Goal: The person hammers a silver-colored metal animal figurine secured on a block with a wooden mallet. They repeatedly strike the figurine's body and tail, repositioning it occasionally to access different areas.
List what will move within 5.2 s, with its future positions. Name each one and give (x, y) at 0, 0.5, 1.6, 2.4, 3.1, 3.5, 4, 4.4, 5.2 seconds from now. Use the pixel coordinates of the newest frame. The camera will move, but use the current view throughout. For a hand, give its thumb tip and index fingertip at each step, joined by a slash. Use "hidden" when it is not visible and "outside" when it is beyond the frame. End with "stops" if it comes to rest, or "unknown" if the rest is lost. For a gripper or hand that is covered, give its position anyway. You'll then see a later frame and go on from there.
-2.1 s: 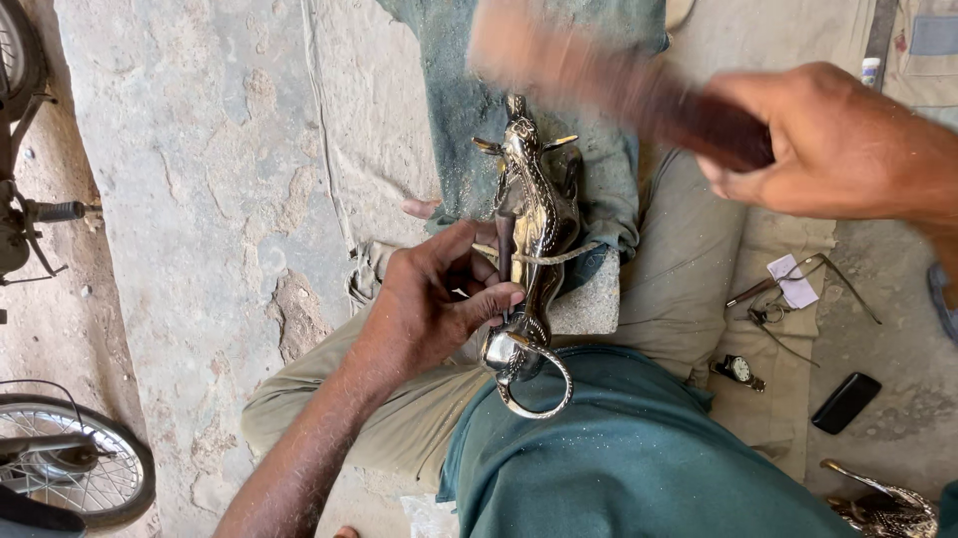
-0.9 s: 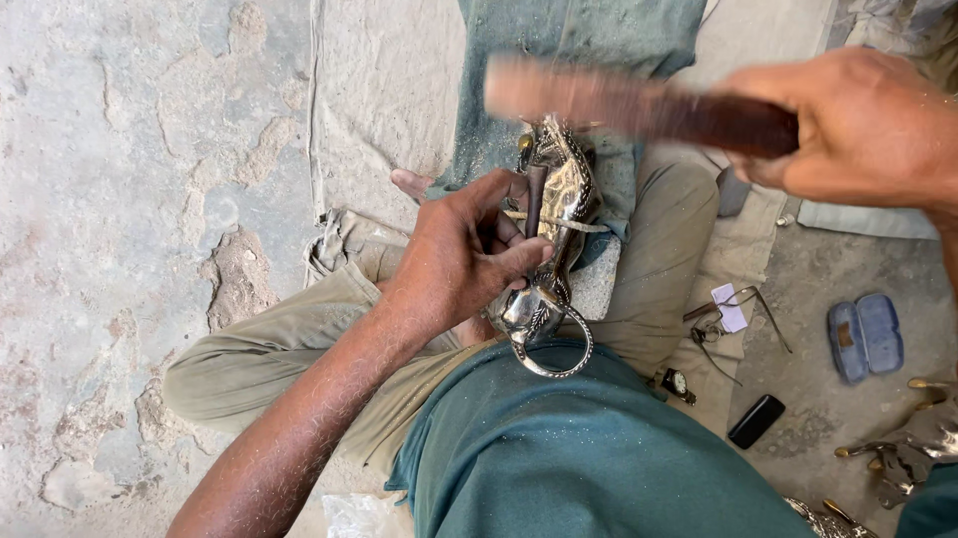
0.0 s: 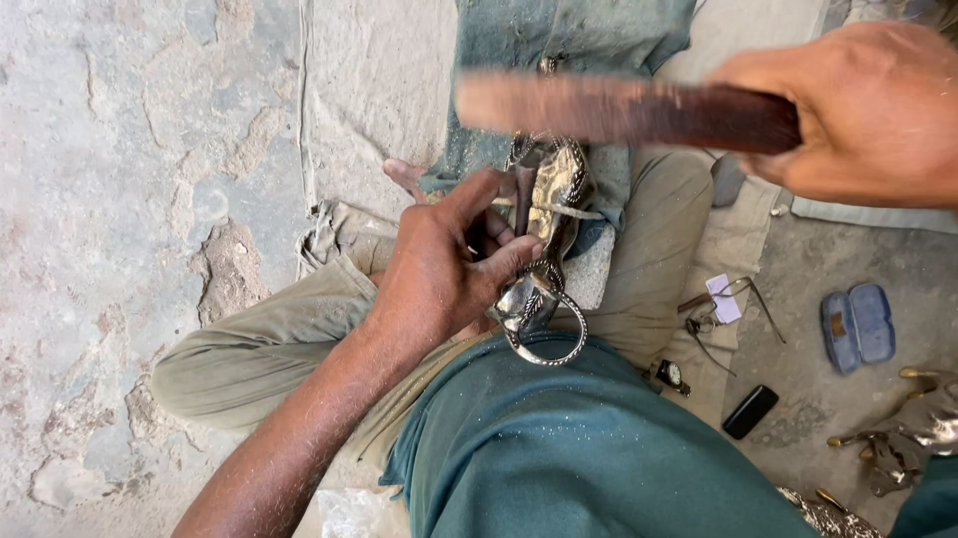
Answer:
wooden mallet stick: (632, 111) (653, 43) (672, 56) (894, 55) (816, 146) (639, 218) (666, 185) (659, 248) (701, 267)
small metal chisel: (522, 202) (517, 201) (511, 222) (510, 232) (543, 221) (551, 227) (556, 219) (324, 211) (463, 248)
left hand: (531, 251)/(518, 199) (531, 252)/(521, 194) (526, 264)/(512, 210) (519, 269)/(504, 228) (544, 263)/(543, 211) (546, 269)/(551, 219) (558, 257)/(573, 202) (358, 224)/(340, 203) (488, 282)/(479, 249)
right hand: (741, 163)/(709, 117) (728, 145)/(715, 90) (739, 171)/(712, 105) (772, 129)/(785, 48) (702, 212)/(721, 201) (698, 287)/(695, 255) (662, 273)/(683, 242) (628, 238)/(638, 230) (662, 265)/(671, 256)

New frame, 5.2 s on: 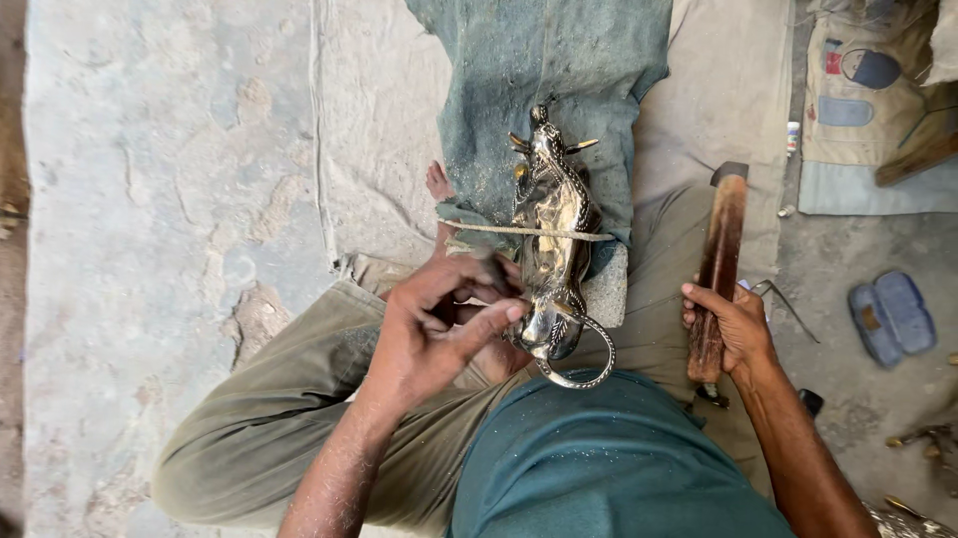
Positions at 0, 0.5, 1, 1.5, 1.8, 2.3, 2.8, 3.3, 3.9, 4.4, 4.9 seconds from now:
wooden mallet stick: (718, 276) (832, 138) (649, 169) (675, 131) (776, 140) (675, 155) (654, 192) (674, 180) (849, 120) (726, 212) (715, 217)
small metal chisel: (486, 284) (530, 263) (534, 268) (531, 273) (525, 290) (495, 298) (483, 314) (527, 285) (542, 294) (539, 291) (533, 305)
left hand: (515, 313)/(502, 283) (548, 307)/(534, 243) (541, 306)/(531, 250) (542, 317)/(528, 257) (542, 329)/(524, 283) (515, 336)/(499, 292) (507, 346)/(483, 296) (539, 325)/(524, 273) (544, 328)/(533, 274) (542, 329)/(530, 272) (539, 337)/(530, 293)
right hand: (679, 279)/(687, 269) (721, 270)/(739, 223) (746, 203)/(702, 163) (742, 195)/(716, 146) (791, 233)/(758, 172) (761, 237)/(736, 185) (773, 245)/(766, 184) (803, 234)/(783, 185) (840, 238)/(812, 193) (900, 253)/(851, 197) (863, 264)/(834, 206)

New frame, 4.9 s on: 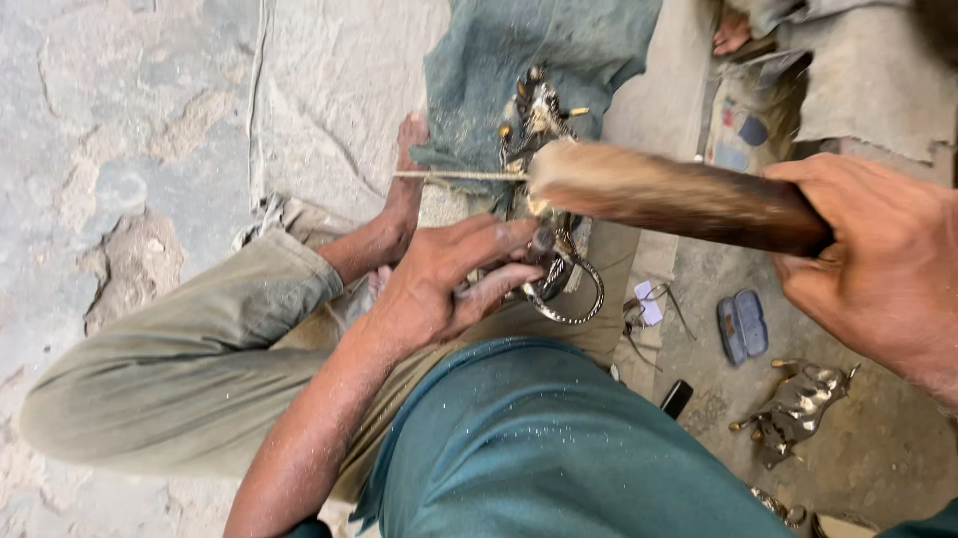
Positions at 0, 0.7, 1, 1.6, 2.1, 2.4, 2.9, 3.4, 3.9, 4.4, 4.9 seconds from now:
wooden mallet stick: (686, 199) (679, 199) (699, 205) (660, 228) (782, 98) (700, 68) (736, 85) (649, 88) (807, 118) (625, 161) (647, 186)
small metal chisel: (536, 248) (523, 260) (515, 262) (474, 284) (519, 206) (508, 202) (509, 206) (516, 208) (512, 210) (515, 221) (527, 226)
left hand: (533, 281)/(538, 234) (524, 285)/(526, 249) (514, 288)/(520, 253) (494, 281)/(485, 254) (531, 241)/(513, 212) (524, 240)/(503, 203) (527, 240)/(508, 197) (531, 244)/(514, 190) (528, 250)/(508, 194) (532, 253)/(514, 213) (537, 263)/(525, 222)
right hand: (788, 245)/(779, 196) (779, 239)/(768, 172) (768, 241)/(755, 185) (755, 207)/(747, 202) (732, 170)/(762, 131) (728, 141)/(743, 92) (711, 134)/(731, 126) (723, 148)/(697, 117) (734, 124)/(743, 131) (730, 191)/(709, 154) (754, 224)/(728, 181)

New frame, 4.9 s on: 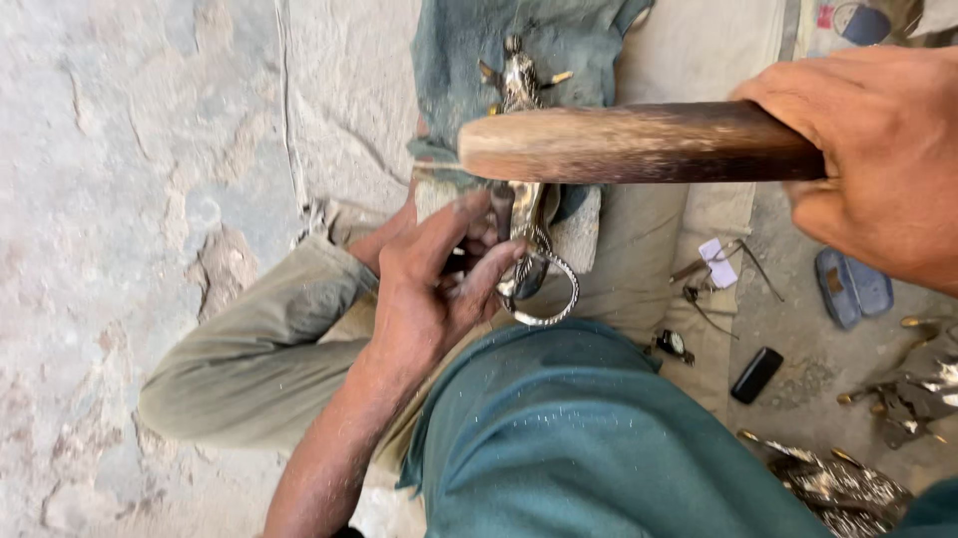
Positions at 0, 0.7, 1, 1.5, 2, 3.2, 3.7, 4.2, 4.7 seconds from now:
wooden mallet stick: (651, 143) (669, 164) (681, 136) (620, 195) (878, 82) (677, 195) (693, 205) (932, 159) (624, 200)
small metal chisel: (501, 215) (505, 238) (499, 244) (467, 266) (503, 244) (495, 233) (511, 239) (509, 246) (532, 243)
left hand: (518, 254)/(497, 212) (513, 270)/(497, 220) (505, 278)/(494, 232) (495, 282)/(471, 254) (509, 285)/(499, 240) (526, 248)/(507, 231) (532, 247)/(514, 215) (529, 265)/(514, 234) (536, 268)/(535, 228)
right hand: (799, 172)/(753, 123) (783, 188)/(772, 117) (797, 166)/(785, 112) (721, 211)/(700, 162) (737, 177)/(758, 139) (770, 228)/(764, 130) (795, 230)/(770, 141) (812, 172)/(854, 129) (727, 226)/(728, 165)

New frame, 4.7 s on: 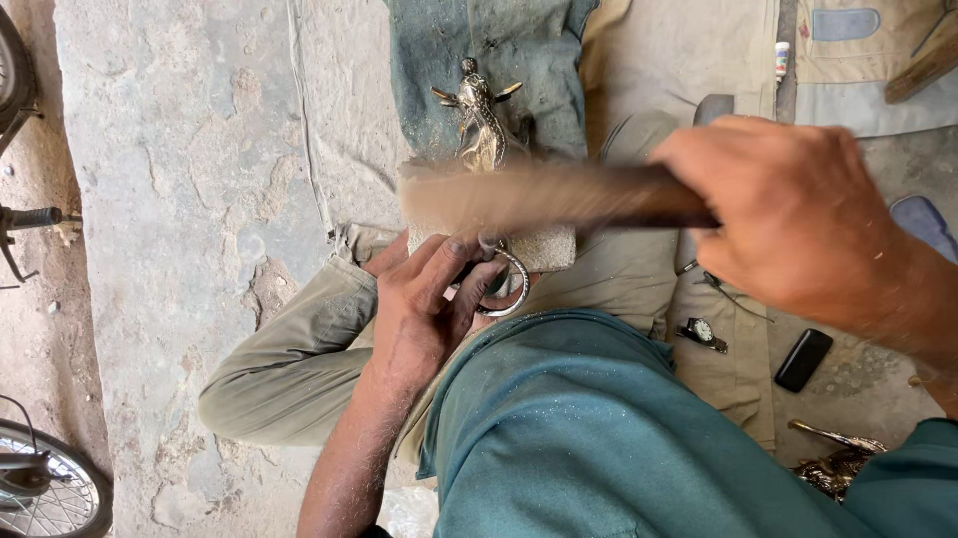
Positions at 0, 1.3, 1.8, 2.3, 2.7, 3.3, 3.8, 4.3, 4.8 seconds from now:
wooden mallet stick: (576, 196) (650, 206) (700, 193) (717, 121) outside (703, 120) (655, 229) (703, 208) (661, 214)
small metal chisel: (486, 247) (508, 272) (512, 282) (383, 204) (459, 176) (550, 175) (544, 214) (550, 216) (555, 207)
left hand: (495, 269)/(486, 233) (494, 299)/(500, 256) (491, 318)/(510, 271) (412, 230)/(392, 216) (472, 211)/(467, 162) (537, 218)/(559, 162) (522, 239)/(549, 199) (522, 248)/(559, 202) (531, 242)/(573, 193)
right hand: (682, 209)/(668, 149) (744, 198)/(754, 188) (733, 205)/(736, 191) (666, 206)/(678, 169) (679, 136)/(688, 91) (642, 218)/(652, 180) (607, 290)/(615, 261) (620, 281)/(628, 260) (624, 283)/(634, 258)

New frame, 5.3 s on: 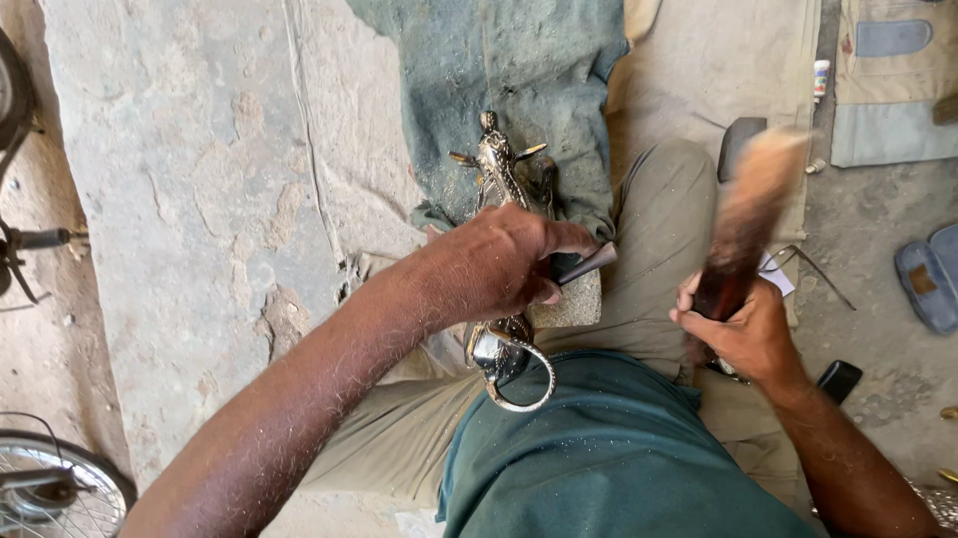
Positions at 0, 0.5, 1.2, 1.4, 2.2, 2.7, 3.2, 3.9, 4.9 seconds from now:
wooden mallet stick: (742, 232) (704, 232) (759, 143) (751, 147) (730, 167) (798, 25) (651, 135) (625, 102) (640, 84)
small metal chisel: (585, 266) (579, 256) (568, 235) (559, 241) (535, 238) (524, 241) (517, 237) (503, 239) (498, 235)
left hand: (563, 300)/(599, 245) (558, 298)/(597, 227) (553, 279)/(577, 207) (548, 289)/(571, 213) (534, 285)/(550, 218) (530, 279)/(545, 204) (522, 277)/(526, 229) (512, 275)/(510, 225) (509, 275)/(506, 235)
right hand: (674, 307)/(684, 288) (709, 286)/(718, 269) (770, 236)/(770, 219) (774, 228)/(778, 205) (803, 204)/(799, 170) (742, 131)/(730, 86) (766, 158)/(734, 135) (738, 151)/(712, 130) (767, 110)/(746, 80)

